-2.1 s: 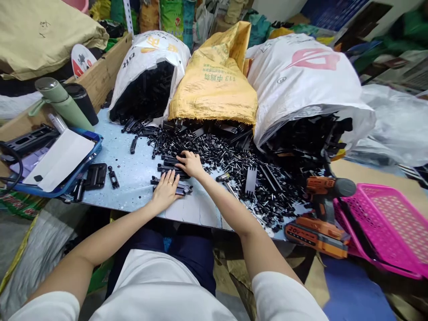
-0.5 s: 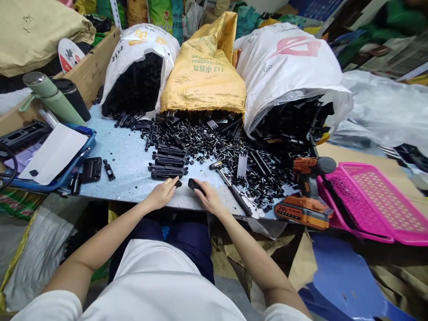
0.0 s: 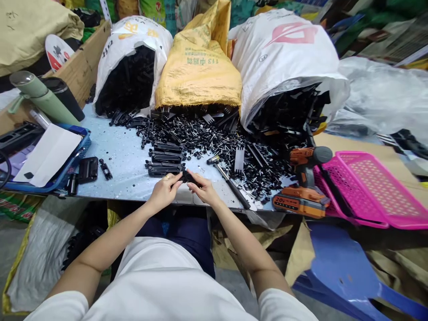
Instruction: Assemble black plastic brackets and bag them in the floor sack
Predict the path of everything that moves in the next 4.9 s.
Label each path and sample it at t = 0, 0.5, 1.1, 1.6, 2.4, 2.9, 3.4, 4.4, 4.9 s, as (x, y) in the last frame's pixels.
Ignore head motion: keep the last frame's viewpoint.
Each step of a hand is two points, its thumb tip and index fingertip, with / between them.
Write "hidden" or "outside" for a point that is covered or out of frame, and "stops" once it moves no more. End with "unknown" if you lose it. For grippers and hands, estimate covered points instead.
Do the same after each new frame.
narrow black plastic bracket arm: (178, 178) (182, 178) (185, 185) (176, 186) (175, 189) (174, 188) (173, 189) (171, 187) (169, 183)
black plastic slotted bracket plate: (190, 178) (186, 181) (188, 190) (181, 188) (177, 190) (176, 189) (175, 190) (174, 188) (169, 183)
long black plastic bracket strut: hidden hidden hidden hidden (197, 200) (195, 206) (197, 201) (197, 193) (199, 186)
left hand: (181, 182)/(184, 173) (179, 179)/(183, 169) (183, 189)/(194, 188) (180, 187)/(189, 183) (191, 197)/(193, 186) (185, 193)/(190, 187) (193, 210)/(189, 190) (189, 201)/(187, 184) (217, 203)/(213, 180)
right hand: (189, 183)/(186, 169) (182, 186)/(185, 169) (258, 134)/(266, 133) (255, 128)/(259, 135) (203, 203)/(205, 199) (201, 209)/(207, 204) (200, 205)/(206, 202) (199, 197)/(206, 192) (201, 189)/(199, 185)

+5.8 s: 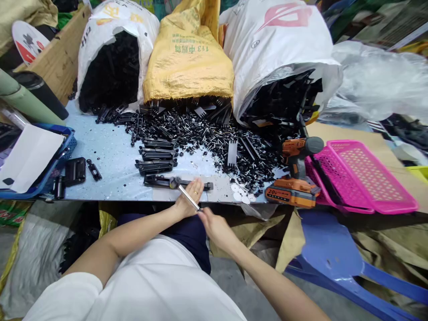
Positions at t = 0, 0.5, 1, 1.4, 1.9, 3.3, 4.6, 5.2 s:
small hammer with black handle: (192, 202) (221, 172) (215, 179) stops
narrow black plastic bracket arm: (160, 181) (158, 182) (155, 188) (156, 188) (163, 186) (163, 192) (157, 194) (155, 193)
black plastic slotted bracket plate: (160, 181) (158, 182) (157, 188) (158, 188) (166, 186) (173, 184) (167, 185) (166, 184)
long black plastic bracket strut: (194, 185) (192, 184) (182, 189) (181, 186) (189, 190) (195, 194) (195, 194) (185, 188)
left hand: (205, 208)/(203, 183) (176, 181)/(171, 177) (173, 196)/(169, 183) (172, 194)/(169, 181) (183, 186)/(183, 172) (156, 174)/(157, 175) (152, 183)/(150, 181) (150, 183)/(148, 181)
right hand: (208, 213)/(207, 219) (222, 177)/(226, 179) (183, 192)/(189, 185) (185, 188)/(185, 184) (189, 192)/(195, 187) (207, 169)/(206, 165) (211, 166)/(209, 162) (188, 177)/(186, 175)

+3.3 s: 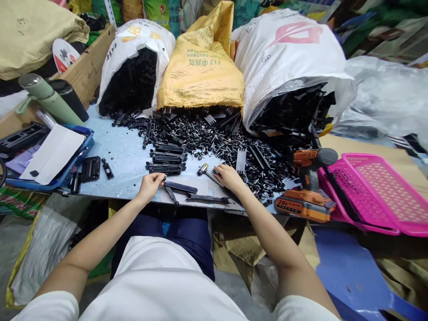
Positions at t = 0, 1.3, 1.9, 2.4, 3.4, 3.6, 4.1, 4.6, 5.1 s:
black plastic slotted bracket plate: (181, 187) (175, 187) (173, 187) (172, 189) (196, 259) (191, 230) hidden hidden hidden
long black plastic bracket strut: (207, 199) (207, 199) (194, 191) (185, 191) (192, 252) (188, 227) hidden hidden hidden
left hand: (166, 175)/(167, 177) (161, 183)/(160, 182) (159, 184)/(158, 182) (186, 199)/(184, 186) (165, 244)/(188, 244) (177, 239)/(190, 205) (169, 178)/(169, 162) (152, 128)/(149, 125) (149, 123)/(147, 118)
right hand: (215, 175)/(214, 171) (219, 172)/(218, 168) (196, 180)/(195, 179) (188, 195)/(185, 187) (181, 245)/(173, 227) (177, 191)/(176, 175) (162, 157)/(160, 149) (159, 114)/(157, 113) (175, 118)/(176, 113)

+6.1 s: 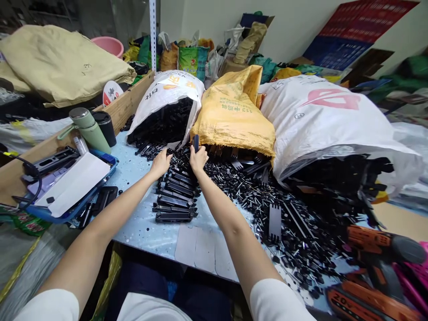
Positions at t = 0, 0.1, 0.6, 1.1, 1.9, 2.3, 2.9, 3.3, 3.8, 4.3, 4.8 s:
black plastic slotted bracket plate: (196, 144) (198, 145) (214, 150) (217, 154) (213, 162) (214, 163) (215, 164) (209, 164) (205, 167) (208, 166) (206, 171)
left hand: (170, 155)/(168, 150) (170, 160)/(168, 160) (174, 170)/(171, 171) (173, 172)/(169, 174) (188, 161)/(189, 159) (205, 154)/(205, 151) (201, 153)/(200, 148) (199, 155)/(197, 149) (196, 154)/(193, 147) (198, 157)/(195, 148) (193, 157)/(192, 148)
right hand: (193, 145)/(197, 147) (195, 147)/(197, 150) (212, 152)/(218, 154) (216, 157)/(221, 158) (213, 167)/(215, 169) (214, 167)/(213, 169) (219, 162)/(215, 168) (213, 170)/(214, 171) (211, 174)/(212, 174) (213, 172)/(215, 173) (214, 170)/(211, 178)

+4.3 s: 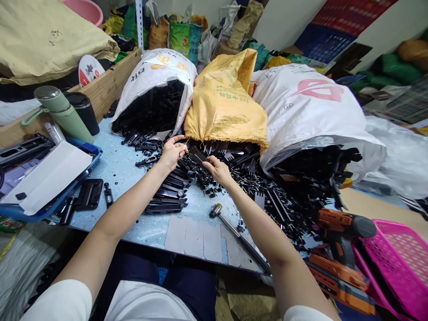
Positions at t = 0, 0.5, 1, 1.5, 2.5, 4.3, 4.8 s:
black plastic slotted bracket plate: (199, 156) (197, 162) (224, 146) (210, 143) (201, 162) (235, 157) (217, 193)
left hand: (188, 147)/(185, 137) (183, 147)/(182, 137) (209, 146)/(216, 134) unknown
right hand: (203, 162)/(205, 163) (205, 161)/(202, 169) (226, 144)/(217, 158) (204, 154)/(212, 140) (198, 168)/(200, 154) (245, 149)/(235, 153) unknown

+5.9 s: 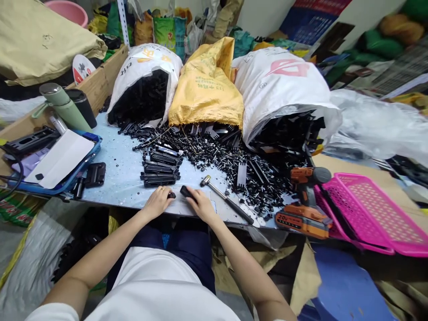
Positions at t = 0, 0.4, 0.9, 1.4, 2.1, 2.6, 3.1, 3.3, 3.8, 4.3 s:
black plastic slotted bracket plate: (189, 194) (189, 197) (191, 188) (188, 186) (188, 183) (186, 202) (183, 196) (187, 196) (187, 196) (180, 193)
short black plastic link: (170, 195) (172, 190) (181, 187) (184, 183) (186, 182) hidden hidden hidden hidden hidden
long black plastic bracket strut: hidden hidden hidden hidden hidden hidden hidden (287, 153) (204, 191) (204, 204)
left hand: (174, 197)/(174, 192) (174, 194)/(174, 188) (182, 191)/(186, 182) (180, 188)/(185, 176) (181, 183)/(187, 175) (181, 197)/(191, 197) (183, 199)/(187, 190) (191, 185)/(190, 178) (194, 189)/(195, 183) (186, 198)/(188, 190)
right hand: (188, 197)/(185, 186) (188, 187)/(185, 180) (187, 192)/(184, 178) (183, 192)/(186, 174) (182, 191)/(188, 172) (254, 157)/(260, 152) (284, 138)/(280, 139) (277, 150)/(274, 150) (208, 196)/(199, 196) (206, 208)/(211, 202)

